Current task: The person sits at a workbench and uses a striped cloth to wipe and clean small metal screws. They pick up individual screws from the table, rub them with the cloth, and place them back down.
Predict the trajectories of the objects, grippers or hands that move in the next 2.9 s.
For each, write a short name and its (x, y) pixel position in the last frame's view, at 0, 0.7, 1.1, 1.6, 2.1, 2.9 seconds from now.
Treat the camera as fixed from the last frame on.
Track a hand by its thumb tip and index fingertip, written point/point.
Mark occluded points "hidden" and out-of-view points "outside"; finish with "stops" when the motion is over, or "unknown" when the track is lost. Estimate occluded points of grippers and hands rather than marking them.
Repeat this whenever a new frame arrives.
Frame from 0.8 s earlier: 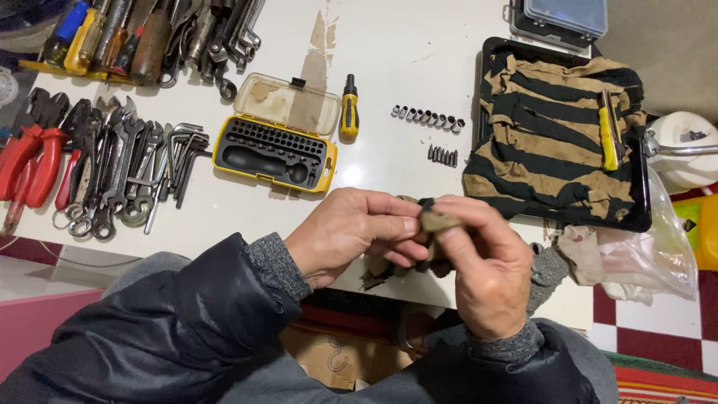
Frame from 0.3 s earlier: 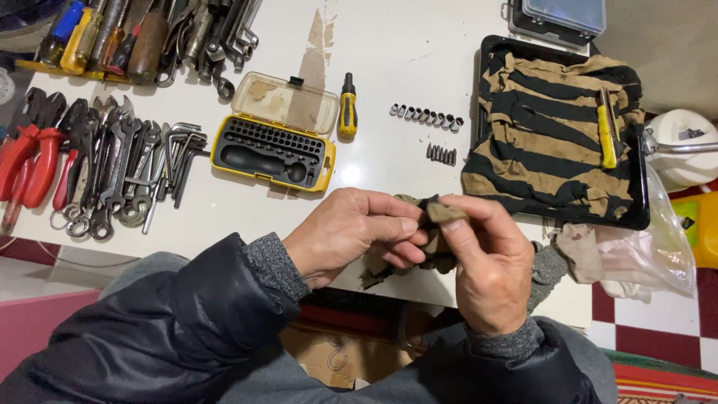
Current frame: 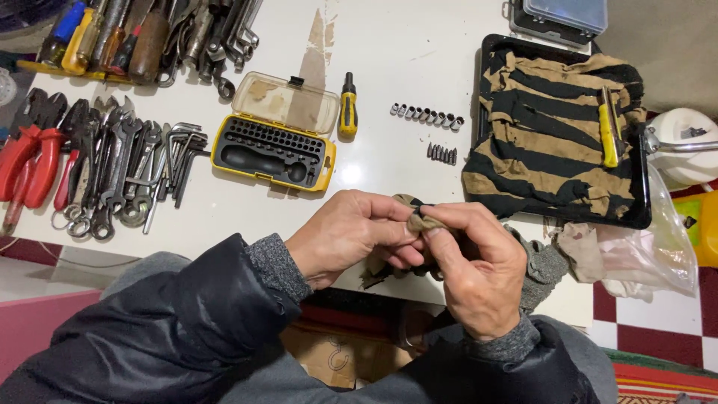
right hand: (434, 224)/(426, 213) (441, 215)/(436, 201) (431, 224)/(422, 215) (431, 227)/(419, 215) (430, 228)/(421, 215) (441, 219)/(437, 203)

